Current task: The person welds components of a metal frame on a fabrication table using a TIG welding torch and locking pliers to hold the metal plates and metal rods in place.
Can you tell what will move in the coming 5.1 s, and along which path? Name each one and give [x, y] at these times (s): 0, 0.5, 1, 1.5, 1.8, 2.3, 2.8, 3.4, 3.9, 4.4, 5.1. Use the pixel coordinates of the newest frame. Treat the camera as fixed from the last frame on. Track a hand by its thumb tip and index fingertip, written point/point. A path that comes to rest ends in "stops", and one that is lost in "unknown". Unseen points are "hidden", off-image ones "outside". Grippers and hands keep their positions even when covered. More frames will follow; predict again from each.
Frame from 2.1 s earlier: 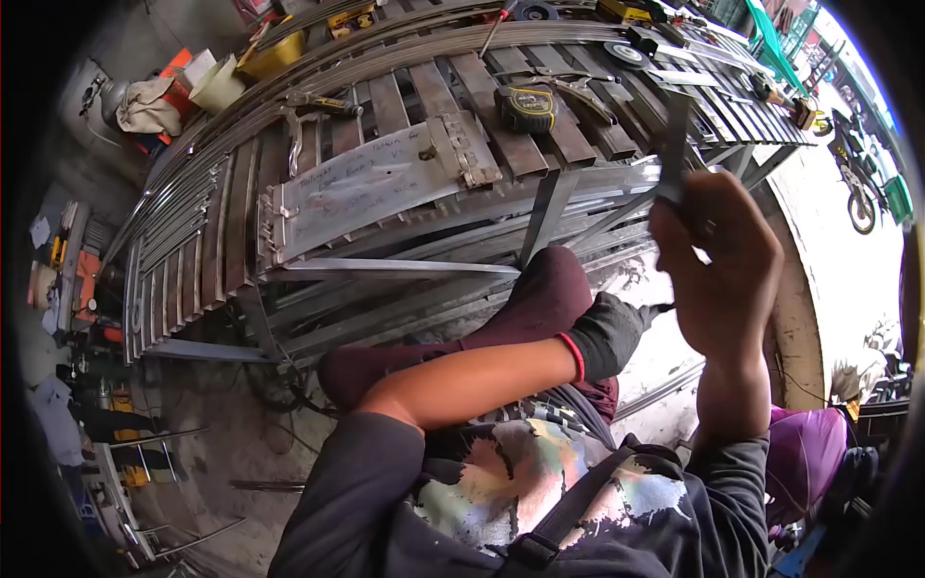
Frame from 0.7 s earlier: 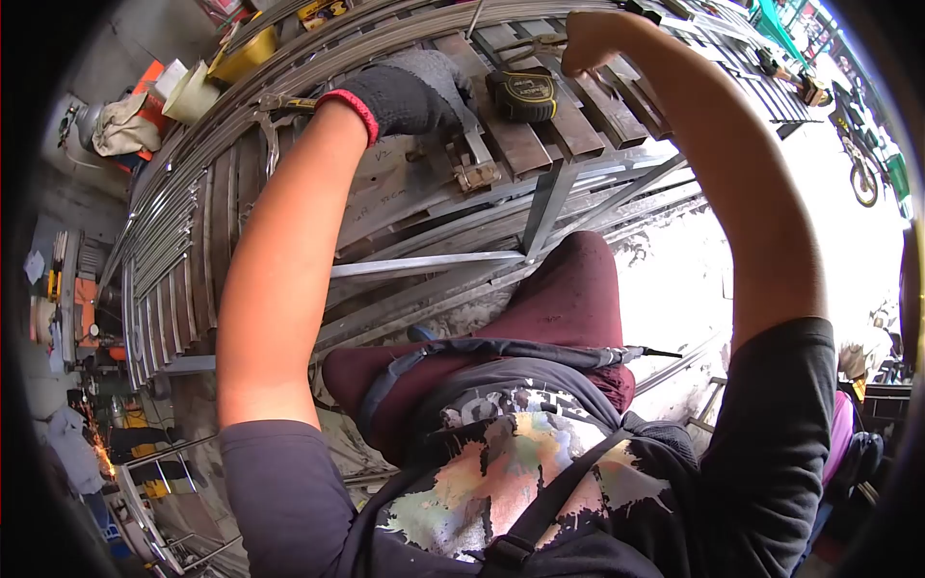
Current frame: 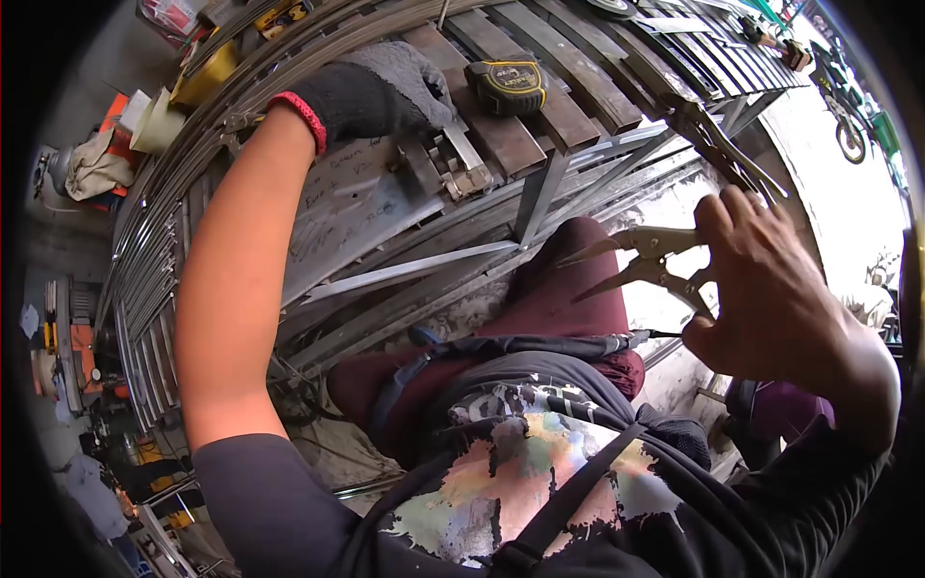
flat metal strip: [460, 143] [464, 142] [462, 135] [462, 133] [464, 134] [469, 135] [468, 135] [448, 126] stops
long-nose locking pliers: [658, 260] [599, 289] [546, 227] [541, 213] [542, 200] [527, 185] [526, 184] [530, 186] [544, 203] stops
left hand: [437, 122]/[431, 113] [424, 127]/[436, 117] [424, 127]/[435, 116] [424, 129]/[436, 116] [421, 128]/[435, 118] [419, 124]/[436, 113] [422, 124]/[434, 112] [416, 109]/[437, 91] [390, 191]/[356, 123] [434, 227]/[372, 155] [158, 342]/[118, 330]
right hand: [713, 314]/[717, 240] [625, 307]/[613, 334] [573, 244]/[556, 259] [554, 209]/[557, 250] [542, 213]/[568, 253] [520, 223]/[569, 246] [529, 240]/[581, 243] [519, 231]/[568, 231] [506, 99]/[477, 76] [474, 100]/[443, 98] [327, 97]/[295, 88]

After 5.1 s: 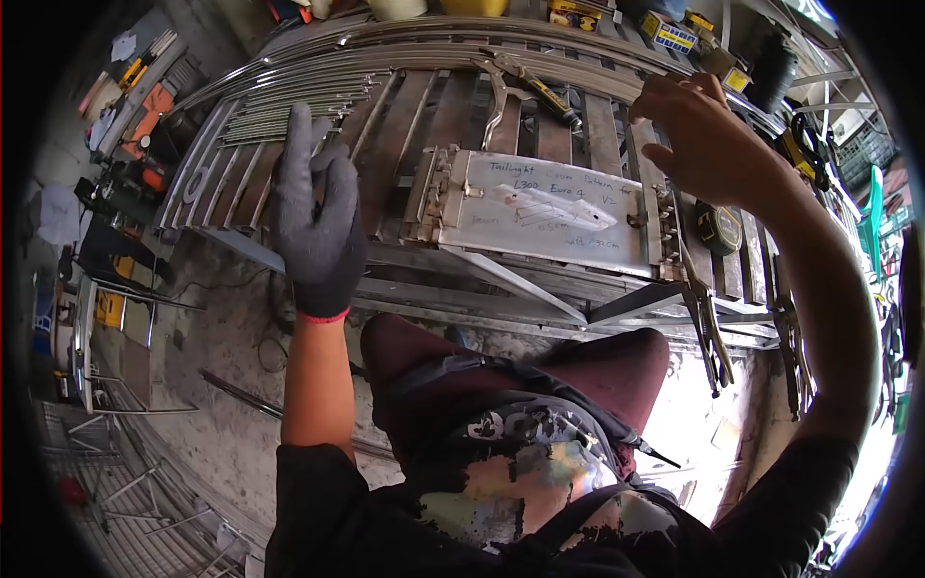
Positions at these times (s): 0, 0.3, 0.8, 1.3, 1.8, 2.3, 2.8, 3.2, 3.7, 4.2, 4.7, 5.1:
locking pliers with black and yellow grip: [520, 84] [520, 84] [520, 84] [520, 84] [517, 83] [556, 27] [395, 365] [405, 337] [391, 316] [385, 304] stops
left hand: [340, 166]/[305, 111] [393, 161]/[392, 119] [409, 198]/[424, 167] [409, 189]/[422, 165] [400, 166]/[406, 143] [387, 158]/[387, 130] [366, 310]/[426, 317] [391, 282]/[428, 289] [378, 263]/[407, 261] [374, 259]/[395, 271] [381, 260]/[412, 265] [384, 271]/[413, 267]
right hand: [654, 148]/[638, 117] [594, 204]/[577, 166] [616, 312]/[589, 262] [667, 238]/[650, 176] [552, 105]/[552, 81] [577, 59]/[576, 64] [423, 397]/[402, 372] [363, 355]/[371, 397] [367, 275]/[346, 335] [355, 272]/[340, 326] [341, 287]/[335, 323] [333, 327]/[337, 358]

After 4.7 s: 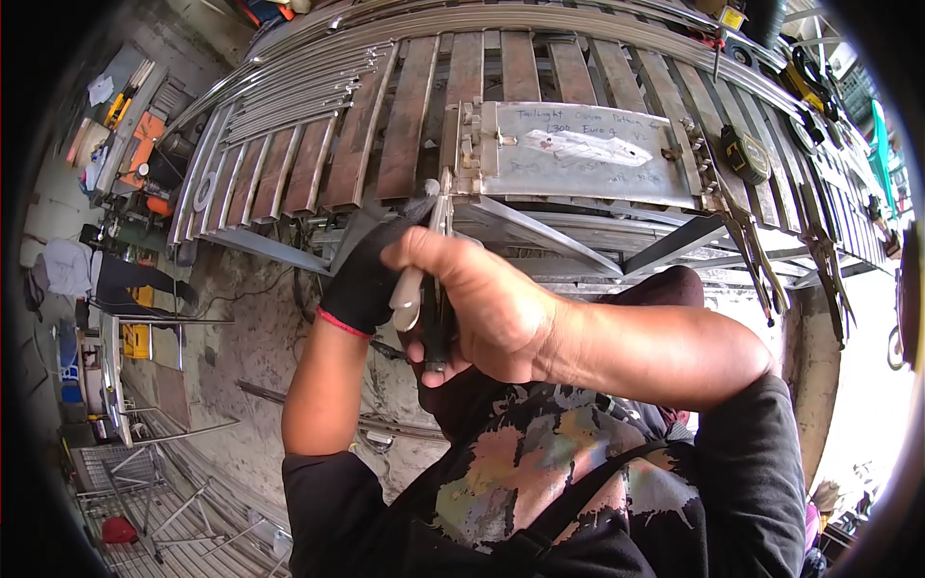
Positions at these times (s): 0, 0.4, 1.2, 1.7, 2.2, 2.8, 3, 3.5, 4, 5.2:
locking pliers with black and yellow grip: [431, 267] [435, 262] [426, 264] [418, 265] [421, 255] [426, 254] [425, 255] [420, 253] [400, 339] [425, 249]
left hand: [418, 224]/[449, 227] [426, 231]/[452, 227] [404, 285]/[433, 333] [384, 276]/[427, 297] [396, 277]/[430, 304] [398, 288]/[441, 300] [399, 290]/[436, 296] [405, 288]/[436, 306] [407, 307]/[435, 312] [399, 338]/[420, 347]
right hand: [388, 244]/[384, 288] [382, 293]/[390, 328] [459, 253]/[496, 255] [467, 96]/[453, 102] [444, 108]/[452, 103] [448, 129]/[463, 109] [447, 118]/[458, 108] [468, 123]/[441, 113] [449, 292]/[391, 271] [458, 187]/[420, 182]

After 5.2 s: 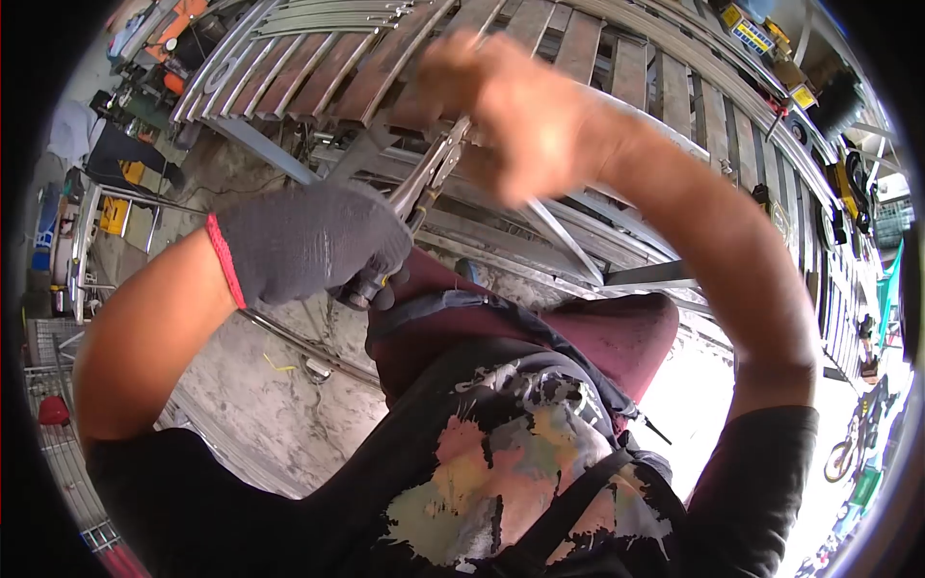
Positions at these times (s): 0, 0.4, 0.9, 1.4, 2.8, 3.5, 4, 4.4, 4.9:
locking pliers with black and yellow grip: [419, 188] [418, 188] [414, 187] [421, 191] [409, 208] stops
flat metal strip: hidden [469, 109] [463, 117] [464, 119] [481, 90] stops
bunch of thin metal rods: hidden hidden hidden hidden [331, 21] [308, 27] [304, 18] outside [647, 52]
left hand: [362, 272]/[381, 289] [368, 270]/[380, 292] [377, 256]/[391, 268] [409, 252]/[407, 265] [324, 20]/outside [269, 44]/[247, 31] [281, 38]/[255, 29] [274, 45]/[250, 33] [215, 60]/[226, 37]
right hand: [475, 136]/[439, 117] [506, 100]/[483, 99] [466, 99]/[472, 98] [465, 93]/[488, 98] [760, 328]/[782, 272] [338, 41]/[337, 31] [334, 25]/[340, 18] outside [738, 127]/[754, 151]

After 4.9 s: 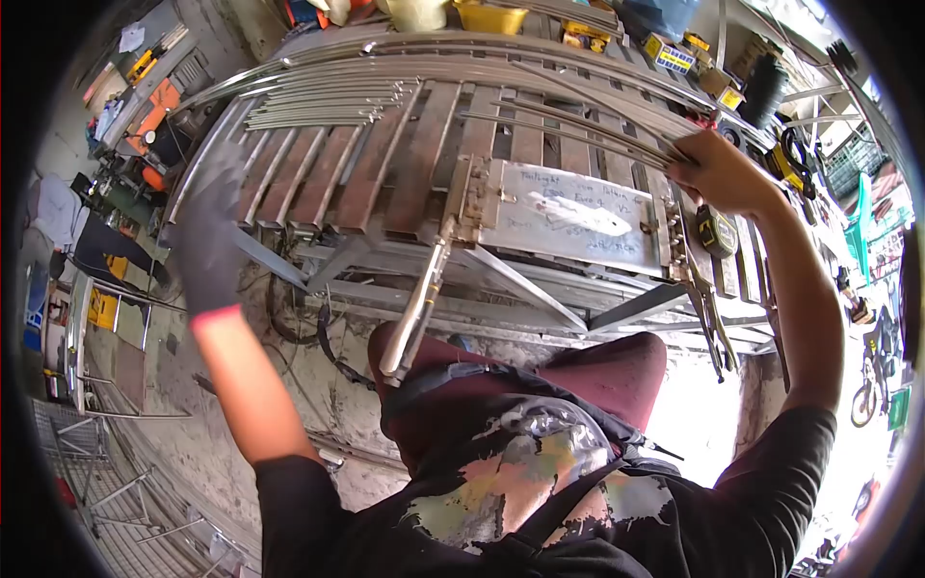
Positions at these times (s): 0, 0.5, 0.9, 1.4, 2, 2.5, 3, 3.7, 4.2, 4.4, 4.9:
bunch of thin metal rods: [585, 123] [594, 154] [593, 149] [586, 162] [600, 149] [676, 100] [724, 137] [573, 163] [568, 179] [563, 177] [571, 179]
thin metal rod: hidden hidden hidden hidden [603, 190] [569, 174] [562, 174] hidden hidden hidden hidden
left hand: [227, 173]/[230, 149] [614, 338]/[644, 302] [613, 309]/[639, 267] [614, 262]/[628, 222] [636, 217]/[638, 191] [631, 190]/[627, 193] [634, 206]/[629, 171] [601, 242]/[598, 186] [595, 245]/[592, 193] [596, 246]/[597, 197] [605, 238]/[605, 194]
right hand: [669, 168]/[687, 183] [668, 204]/[678, 205] [670, 202]/[679, 202] [661, 197]/[666, 191] [661, 181]/[663, 178] [724, 162]/[725, 169] [748, 194]/[747, 191] [649, 206]/[654, 207] [643, 212]/[652, 214] [640, 210]/[643, 207] [635, 204]/[637, 203]

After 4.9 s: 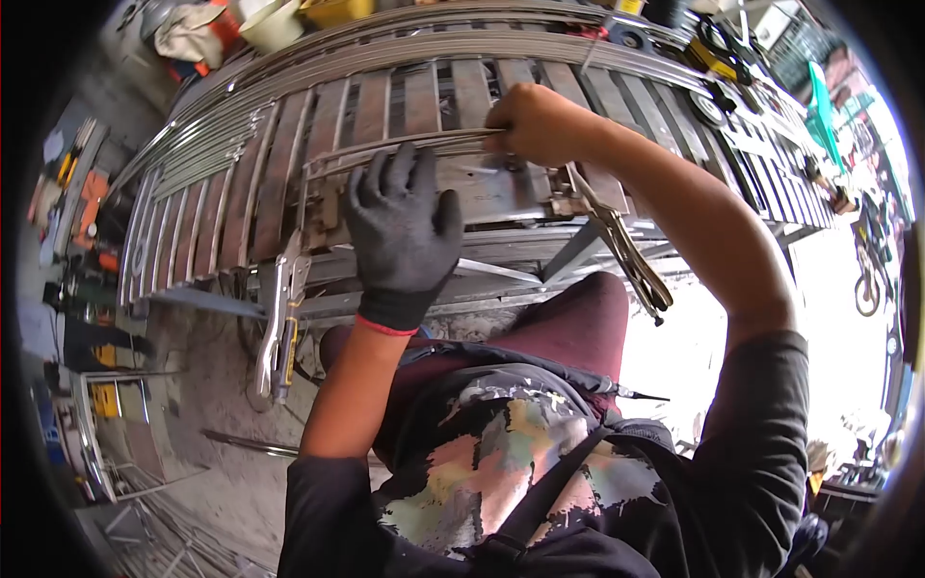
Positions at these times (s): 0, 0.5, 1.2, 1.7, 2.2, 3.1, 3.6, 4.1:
bunch of thin metal rods: [419, 143] [422, 138] [433, 45] [479, 32] [412, 144] [391, 174] [405, 66] [453, 34]
left hand: [449, 197]/[430, 150] [446, 194]/[430, 148] [453, 158]/[452, 154] [455, 165]/[449, 161] [457, 222]/[427, 169] [426, 234]/[395, 187] [451, 182]/[451, 163] [452, 181]/[456, 158]
right hand: [489, 145]/[498, 142] [488, 142]/[488, 131] [507, 85]/[524, 89] [544, 75]/[558, 81] [499, 154]/[503, 146] [470, 174]/[475, 166] [500, 87]/[508, 84] [557, 73]/[563, 74]

